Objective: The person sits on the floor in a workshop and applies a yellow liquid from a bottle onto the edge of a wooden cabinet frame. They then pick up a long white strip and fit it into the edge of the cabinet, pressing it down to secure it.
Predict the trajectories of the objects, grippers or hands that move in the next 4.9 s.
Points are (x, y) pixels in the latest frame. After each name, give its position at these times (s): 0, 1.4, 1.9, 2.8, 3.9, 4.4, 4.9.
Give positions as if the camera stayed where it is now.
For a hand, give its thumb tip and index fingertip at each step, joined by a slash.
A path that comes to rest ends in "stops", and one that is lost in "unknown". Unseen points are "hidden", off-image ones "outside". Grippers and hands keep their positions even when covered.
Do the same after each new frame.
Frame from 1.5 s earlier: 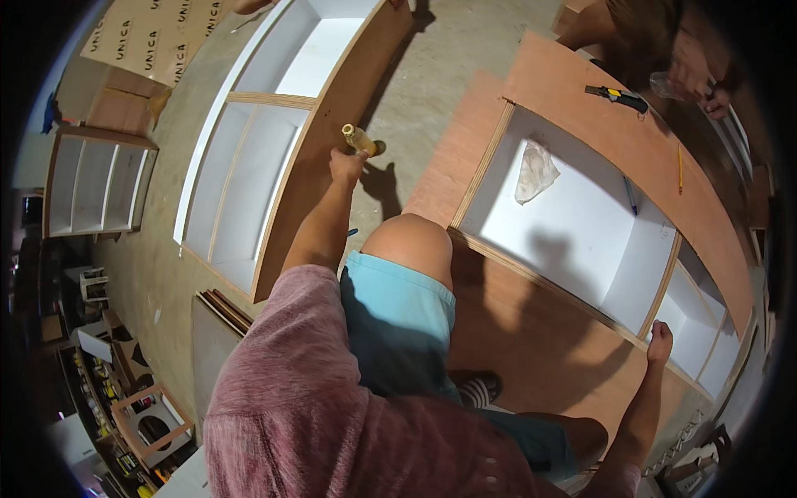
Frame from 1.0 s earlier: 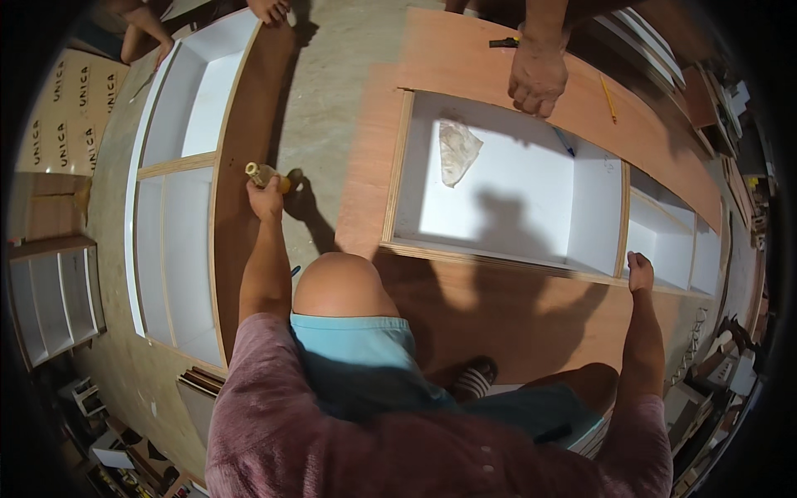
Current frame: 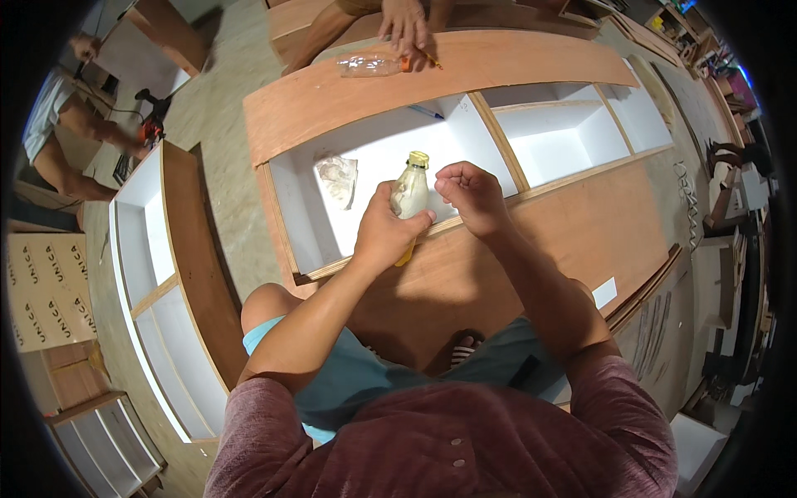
plastic bottle of yellow glue: (408, 203) (408, 205) (410, 221) (405, 218) (414, 209) (419, 217) (422, 213)
left hand: (432, 214)/(402, 192) (427, 215)/(410, 189) (432, 224)/(425, 209) (413, 226)/(415, 201) (425, 211)/(422, 197) (429, 216)/(432, 206) (434, 223)/(425, 200)
right hand: (437, 182)/(439, 183) (445, 171)/(447, 161) (455, 188)/(449, 182) (440, 189)/(443, 181) (468, 171)/(469, 167) (469, 179)/(467, 182) (462, 179)/(461, 182)

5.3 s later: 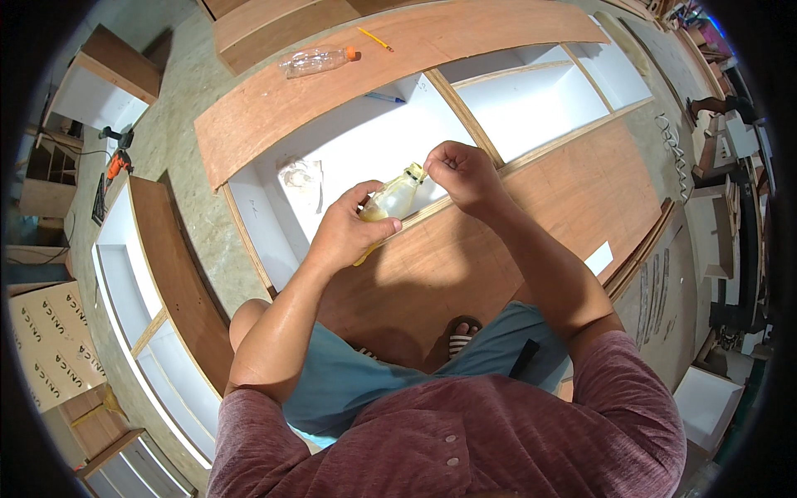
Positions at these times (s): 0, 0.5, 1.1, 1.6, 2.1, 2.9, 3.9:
plastic bottle of yellow glue: (387, 208) (386, 206) (379, 202) (378, 197) (380, 198) (370, 191) (382, 198)
small white applicator strip: (438, 167) (437, 172) (436, 182) stops
left hand: (399, 225)/(381, 189) (394, 225)/(383, 191) (380, 227)/(373, 185) (372, 213)/(372, 180) (376, 220)/(373, 181) (377, 214)/(363, 173) (377, 220)/(373, 180)
right hand: (431, 164)/(429, 171) (423, 175)/(423, 174) (434, 153)/(429, 157) (421, 200)/(417, 195) (429, 189)/(431, 185) (426, 185)/(424, 182) (428, 189)/(432, 190)

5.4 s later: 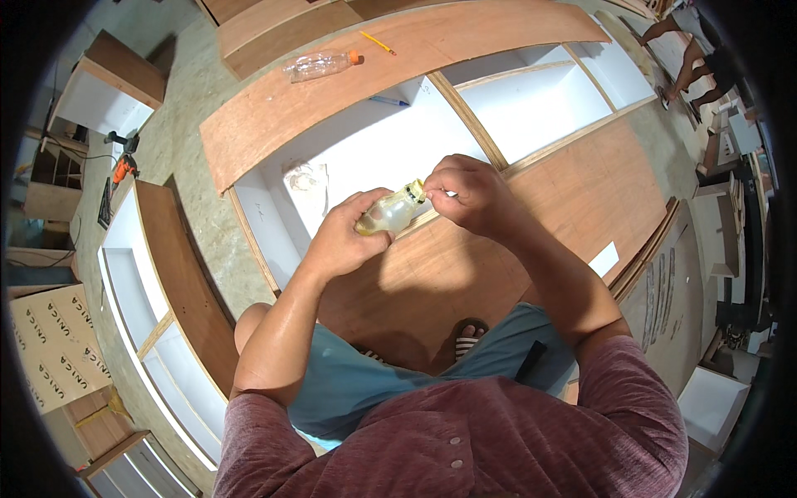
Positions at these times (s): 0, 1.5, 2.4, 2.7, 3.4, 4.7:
left hand: (388, 236)/(389, 195) (382, 245)/(393, 201) (384, 246)/(397, 201) (388, 248)/(399, 203) (396, 244)/(404, 204) (387, 232)/(380, 190)

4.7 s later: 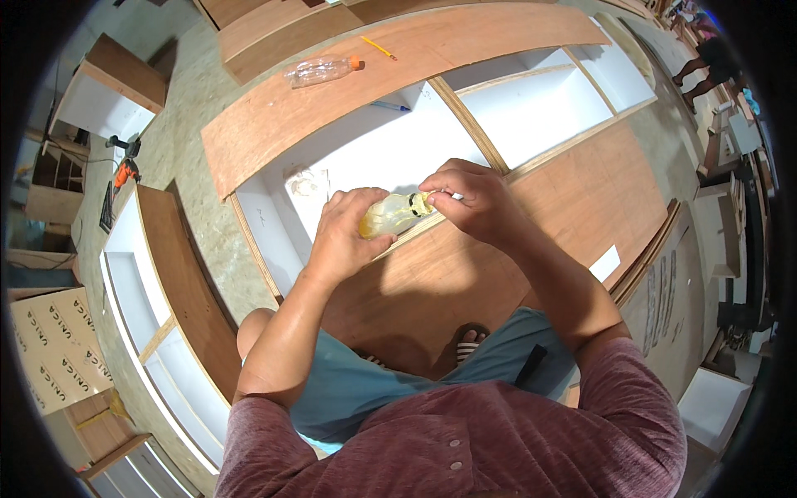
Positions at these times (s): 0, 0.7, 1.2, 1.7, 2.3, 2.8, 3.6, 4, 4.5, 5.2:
plastic bottle of yellow glue: (391, 214) (380, 207) (372, 207) (385, 213) (388, 217) (369, 203) (369, 210) (367, 205) (379, 193) (387, 190)
small white applicator strip: (450, 194) (450, 199) (447, 223) (438, 196) (442, 201) (421, 213) (437, 203) hidden hidden hidden
left hand: (388, 239)/(381, 197) (391, 235)/(379, 187) (389, 232)/(368, 186) (385, 233)/(378, 194) (394, 243)/(383, 197) (390, 229)/(370, 184) (389, 233)/(372, 189) (387, 231)/(368, 187) (393, 221)/(376, 179) (397, 220)/(381, 177)
right hand: (435, 195)/(426, 187) (438, 201)/(440, 198) (433, 235)/(431, 223) (425, 202)/(423, 199) (434, 200)/(436, 201) (424, 213)/(419, 208) (453, 176)/(438, 183) (446, 168)/(448, 176) (455, 152)/(457, 160) unknown

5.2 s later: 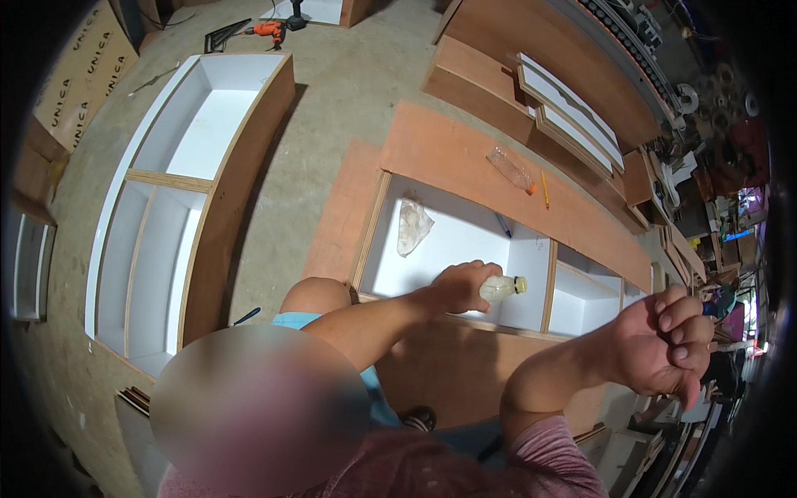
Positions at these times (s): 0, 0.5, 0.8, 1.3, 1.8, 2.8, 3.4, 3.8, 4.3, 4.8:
plastic bottle of yellow glue: (496, 289) hidden hidden hidden (474, 286) (485, 306) (482, 300) (482, 294) stops
small white applicator strip: hidden hidden hidden hidden (488, 313) (516, 330) stops
left hand: (485, 312)/(498, 278) (486, 299)/(491, 272) (491, 302)/(499, 274) (482, 298)/(489, 262) (469, 308)/(486, 273) (474, 330)/(498, 294) (472, 321)/(495, 289) (469, 309)/(493, 280) (467, 307)/(497, 285) (463, 305)/(489, 280)
right hand: (690, 410)/(678, 355) (457, 102)/(480, 36) (506, 92)/(527, 50) (485, 215)/(491, 192) (476, 312)/(496, 284) (500, 323)/(513, 304) (499, 330)/(515, 313) (502, 329)/(519, 321) (500, 330)/(509, 327) (501, 330)/(510, 329)

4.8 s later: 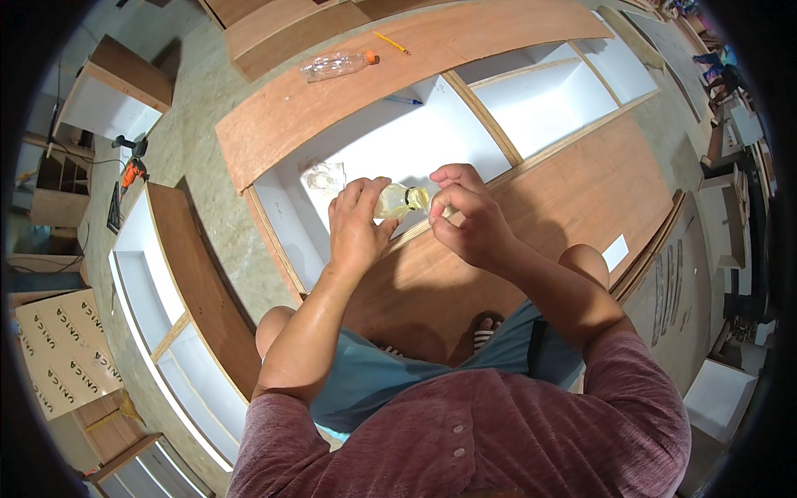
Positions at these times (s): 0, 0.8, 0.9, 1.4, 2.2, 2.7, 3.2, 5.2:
plastic bottle of yellow glue: (395, 200) (400, 198) (401, 199) (404, 205) stops
small white applicator strip: (443, 213) (443, 204) (446, 203) (453, 207) (481, 179) (452, 197) (461, 196) (452, 199)
left hand: (394, 221)/(387, 182) (396, 220)/(393, 180) (396, 221)/(394, 180) (404, 229)/(398, 186) (399, 227)/(395, 185) (399, 225)/(396, 183) (405, 227)/(403, 186) (414, 229)/(405, 183)
right hand: (435, 220)/(439, 214) (434, 214)/(442, 202) (435, 213)/(443, 203) (444, 206)/(449, 204) (462, 182)/(468, 176) (444, 202)/(448, 199) (453, 197)/(459, 196) (449, 204)/(453, 193)

